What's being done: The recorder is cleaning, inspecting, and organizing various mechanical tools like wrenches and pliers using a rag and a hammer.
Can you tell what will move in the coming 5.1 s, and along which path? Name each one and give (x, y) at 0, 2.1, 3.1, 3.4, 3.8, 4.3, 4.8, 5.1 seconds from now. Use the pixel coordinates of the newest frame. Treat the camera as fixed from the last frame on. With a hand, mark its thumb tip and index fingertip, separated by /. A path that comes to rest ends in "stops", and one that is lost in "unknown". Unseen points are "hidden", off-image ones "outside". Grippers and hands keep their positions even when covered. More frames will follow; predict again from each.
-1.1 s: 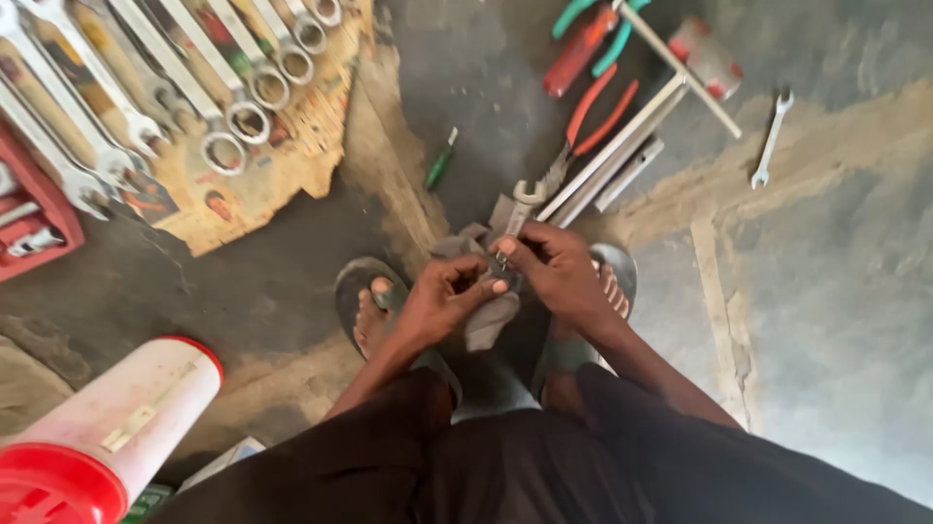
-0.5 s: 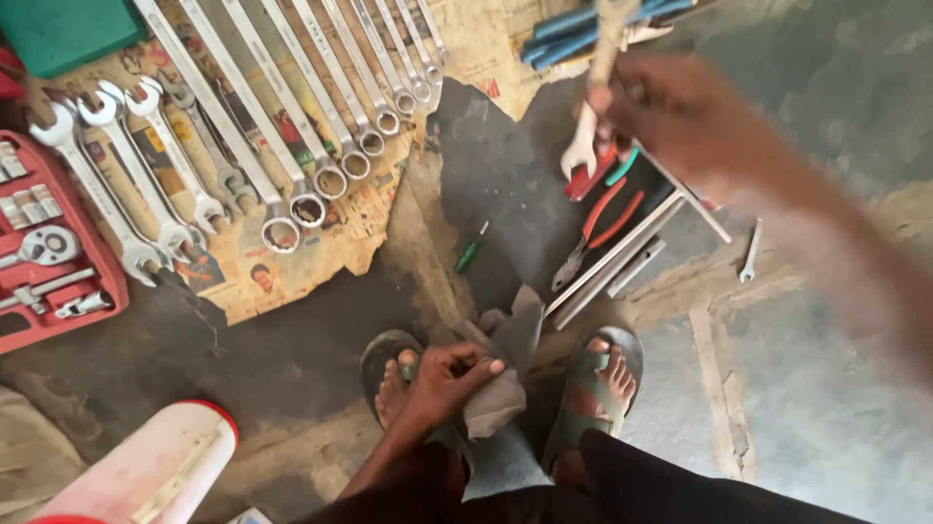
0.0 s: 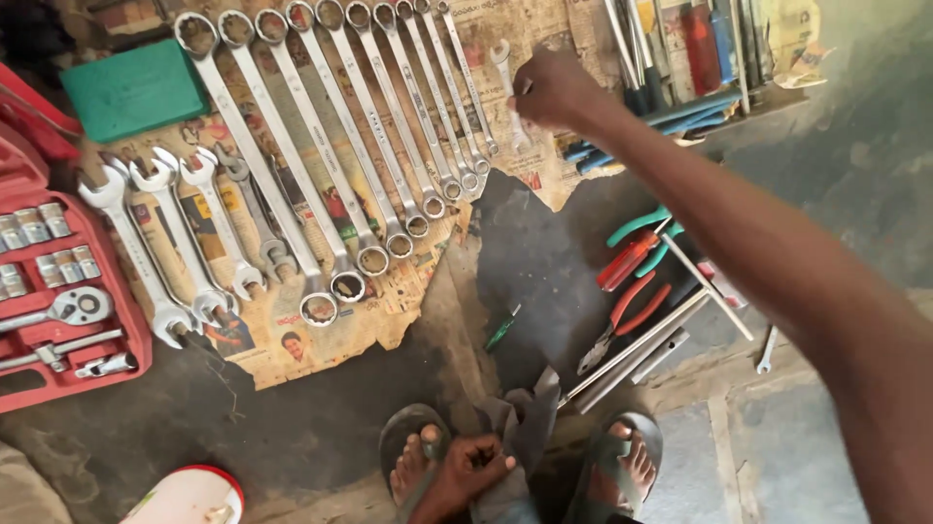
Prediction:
medium silver open-end wrench: (510, 98) (507, 76) hidden hidden hidden hidden hidden hidden
small silver open-end wrench: (770, 345) (792, 357) outside outside outside (617, 523) (619, 502) (615, 509)
gray cloth rag: (520, 437) (494, 413) (527, 389) (533, 391) (548, 395) (564, 407) (542, 380) (554, 397)
left hand: (511, 458)/(485, 468) (444, 416)/(442, 432) (525, 429)/(527, 404) (534, 418)/(528, 396) (545, 452)/(545, 433) (559, 481)/(570, 477) (511, 429)/(512, 418) (555, 453)/(563, 436)
right hand: (507, 97)/(515, 97) (770, 331)/(795, 327) (609, 495)/(607, 480) (595, 496)/(594, 476) (602, 493)/(600, 472) (595, 477)/(608, 474) (605, 455)/(608, 473) (605, 460)/(598, 473)

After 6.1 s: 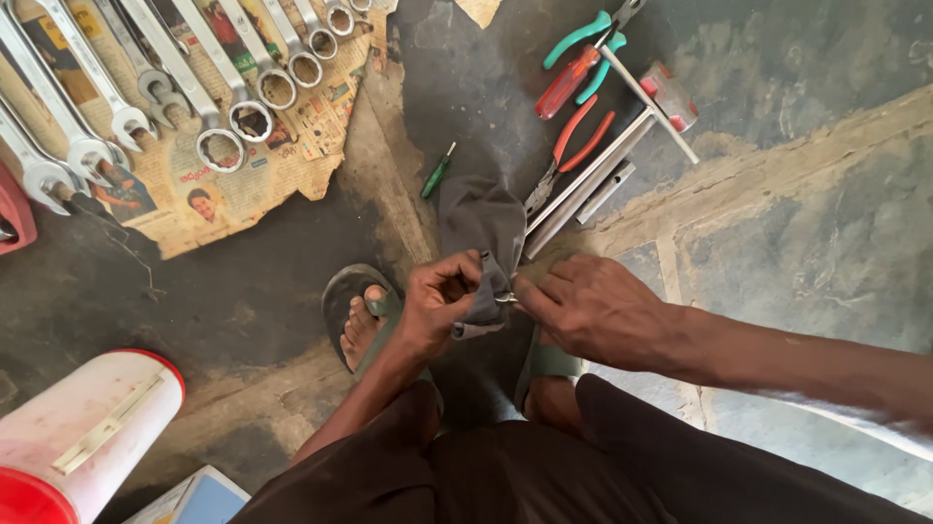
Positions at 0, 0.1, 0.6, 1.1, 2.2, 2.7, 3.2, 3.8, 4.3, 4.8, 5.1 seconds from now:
small silver open-end wrench: (512, 298) (512, 299) (523, 301) hidden (551, 312) (522, 314) (512, 311) (520, 310) (527, 303) (526, 273) (508, 279)
gray cloth rag: (481, 247) (480, 248) (468, 252) (479, 249) (480, 268) (488, 273) (472, 268) (490, 270) (487, 262) (449, 265) (459, 249)
left hand: (489, 294)/(480, 295) (486, 295)/(480, 294) (453, 288)/(465, 281) (495, 327)/(494, 307) (487, 301)/(490, 273) (502, 314)/(508, 292) (469, 285)/(469, 267) (495, 313)/(493, 300) (490, 304)/(484, 288) (446, 295)/(433, 263) (424, 280)/(448, 219)
right hand: (534, 330)/(527, 288) (538, 334)/(524, 282) (539, 321)/(529, 286) (522, 324)/(542, 355) (530, 294)/(539, 343) (526, 308)/(546, 352) (524, 329)/(546, 317) (523, 334)/(539, 323) (529, 304)/(527, 339) (526, 280)/(519, 307) (514, 299)/(489, 278)

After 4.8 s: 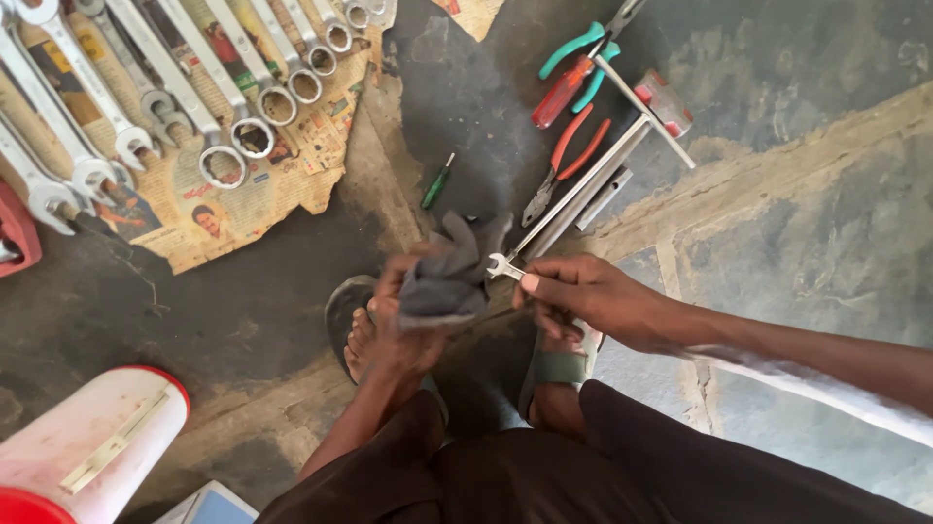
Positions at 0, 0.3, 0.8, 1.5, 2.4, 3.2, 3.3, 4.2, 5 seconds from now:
small silver open-end wrench: (525, 278) (508, 285) (463, 240) (480, 277) (472, 275) (482, 260) (483, 265) (522, 228) (537, 218)
gray cloth rag: (449, 272) (458, 256) (470, 255) (455, 248) (442, 241) (476, 251) (477, 260) (474, 252) (438, 245)
left hand: (446, 302)/(433, 271) (425, 288)/(447, 227) (467, 259)/(469, 245) (438, 253)/(433, 229) (418, 246)/(414, 238) (478, 262)/(478, 254) (475, 261)/(479, 257) (477, 268)/(485, 269) (415, 257)/(413, 237)
right hand: (525, 285)/(519, 312) (514, 304)/(488, 285) (490, 280)/(495, 267) (495, 294)/(502, 298) (483, 294)/(498, 293) (498, 251)/(494, 219) (487, 248)/(475, 217) (528, 221)/(508, 214) (548, 223)/(546, 231)

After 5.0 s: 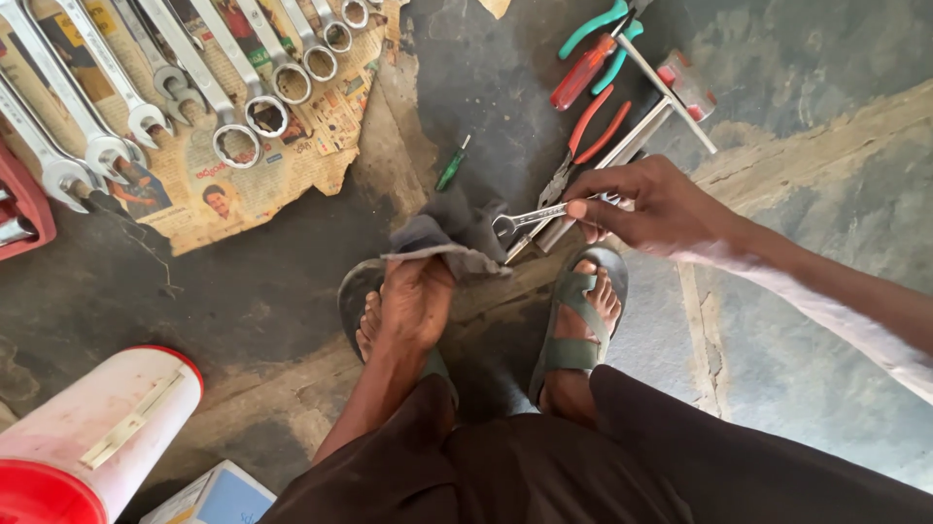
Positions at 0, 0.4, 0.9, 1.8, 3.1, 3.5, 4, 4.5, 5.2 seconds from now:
small silver open-end wrench: (555, 211) (535, 214) (530, 257) (549, 210) (515, 233) (517, 248) (526, 221) (525, 220) (539, 221)
gray cloth rag: (452, 236) (471, 230) (486, 245) (467, 217) (474, 214) (472, 216) (473, 206) (477, 205) (467, 225)
left hand: (428, 247)/(426, 227) (468, 246)/(452, 203) (478, 288)/(482, 256) (462, 257)/(455, 216) (479, 244)/(479, 230) (493, 253)/(492, 259) (489, 244)/(495, 222) (520, 259)/(498, 214) (462, 255)/(462, 237)
right hand: (567, 217)/(564, 225) (551, 221)/(546, 220) (568, 261)/(544, 242) (554, 217)/(551, 243) (532, 249)/(541, 239) (556, 267)/(538, 243) (540, 234)/(546, 230) (533, 231)/(550, 234) (541, 217)/(553, 246)

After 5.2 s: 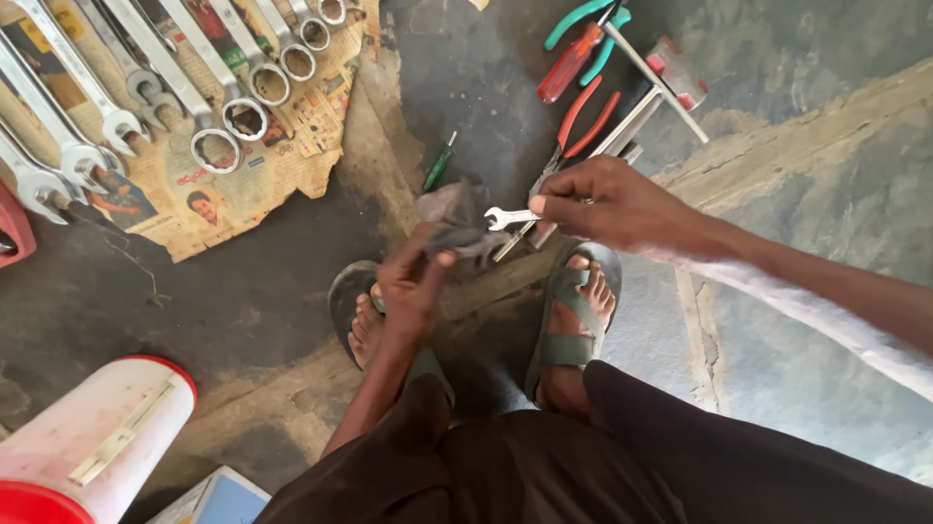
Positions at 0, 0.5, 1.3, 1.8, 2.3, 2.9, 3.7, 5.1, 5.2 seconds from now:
small silver open-end wrench: (531, 215) (524, 220) (512, 248) (514, 223) (504, 271) (492, 243) (495, 233) (508, 254) (509, 253)
left hand: (455, 252)/(454, 234) (458, 249)/(460, 226) (471, 260)/(474, 230) (432, 267)/(466, 233) (436, 244)/(466, 217) (447, 243)/(456, 200) (453, 241)/(458, 226) (494, 244)/(473, 271) (494, 244)/(473, 270)
right hand: (532, 212)/(546, 241) (532, 214)/(538, 234) (521, 258)/(524, 247) (521, 242)/(527, 239) (516, 281)/(519, 262) (503, 252)/(511, 240) (503, 245)/(509, 233) (543, 259)/(533, 244) (544, 262)/(531, 242)

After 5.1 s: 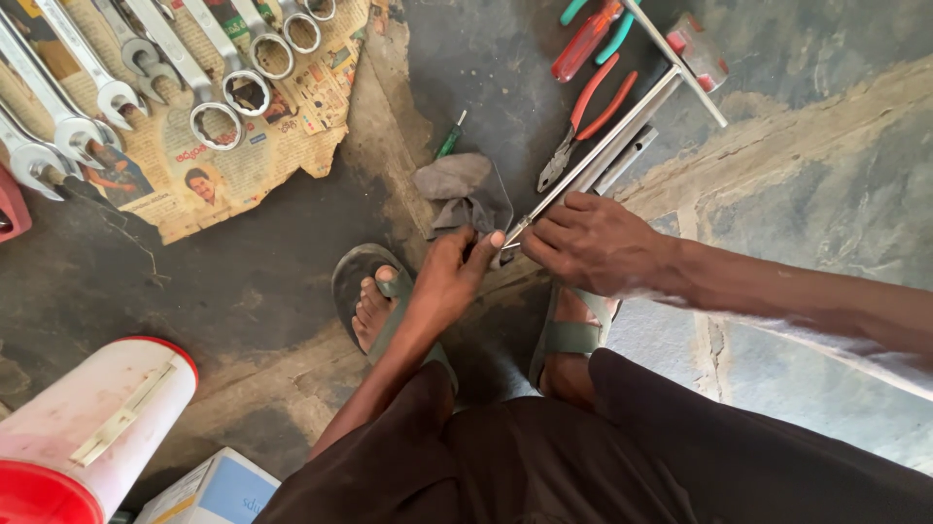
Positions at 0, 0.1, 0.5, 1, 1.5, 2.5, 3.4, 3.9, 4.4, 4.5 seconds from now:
small silver open-end wrench: (515, 245) (516, 244) (515, 216) (525, 212) (534, 187) (508, 220) (520, 216) (508, 232) (519, 239) (508, 233)
gray cloth rag: (466, 196) (467, 199) (466, 187) (463, 187) (451, 205) (465, 195) (451, 208) (454, 188) (469, 194) (463, 193)
left hand: (501, 235)/(478, 262) (500, 234)/(478, 261) (482, 236)/(477, 228) (498, 247)/(501, 223) (462, 253)/(463, 240) (474, 223)/(463, 195) (429, 219)/(418, 211) (474, 213)/(454, 174) (501, 220)/(496, 206) (482, 211)/(483, 208)
right hand: (550, 250)/(540, 234) (551, 253)/(538, 233) (525, 232)/(536, 224) (533, 216)/(533, 215) (544, 198)/(557, 222) (523, 232)/(540, 222) (534, 228)/(538, 222) (514, 242)/(510, 240) (511, 242)/(512, 233) (513, 249)/(505, 230)

